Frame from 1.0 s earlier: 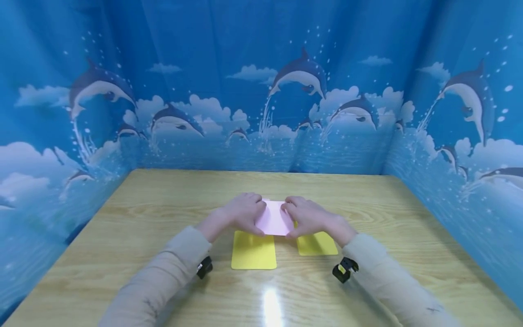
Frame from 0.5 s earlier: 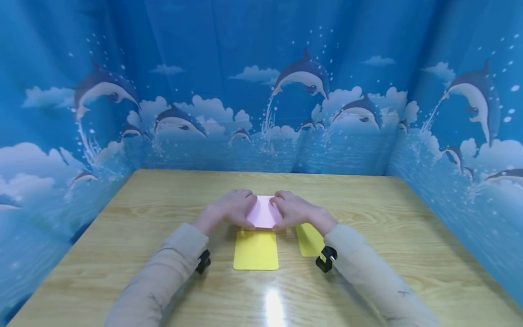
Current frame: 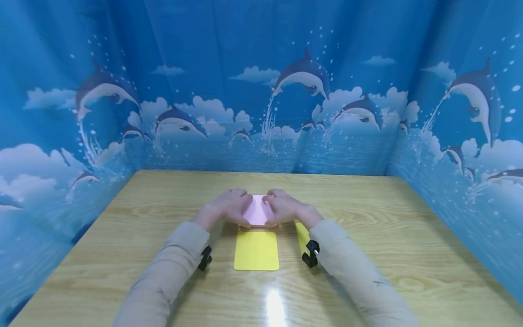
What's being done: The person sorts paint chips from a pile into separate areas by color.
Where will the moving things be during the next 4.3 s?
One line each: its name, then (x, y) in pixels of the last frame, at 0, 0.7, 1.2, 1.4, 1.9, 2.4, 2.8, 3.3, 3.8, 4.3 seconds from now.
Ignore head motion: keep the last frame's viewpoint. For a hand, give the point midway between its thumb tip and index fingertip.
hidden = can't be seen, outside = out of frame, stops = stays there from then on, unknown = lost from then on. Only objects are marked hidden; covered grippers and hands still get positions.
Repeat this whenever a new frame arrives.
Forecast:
left hand: (250, 214) (249, 217) (252, 214) (256, 212) (271, 217) (288, 229) (300, 239) (309, 245) stops
right hand: (263, 212) (260, 217) (261, 214) (268, 212) (289, 213) (308, 225) (319, 237) (321, 241) stops

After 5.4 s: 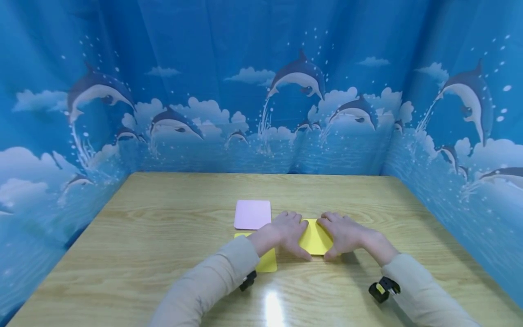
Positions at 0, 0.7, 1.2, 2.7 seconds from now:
yellow square paint chip: (315, 237) (295, 232) (272, 243) (252, 252)
left hand: (309, 241) (286, 236) (261, 248) (242, 256)
right hand: (320, 239) (301, 237) (281, 248) (260, 258)

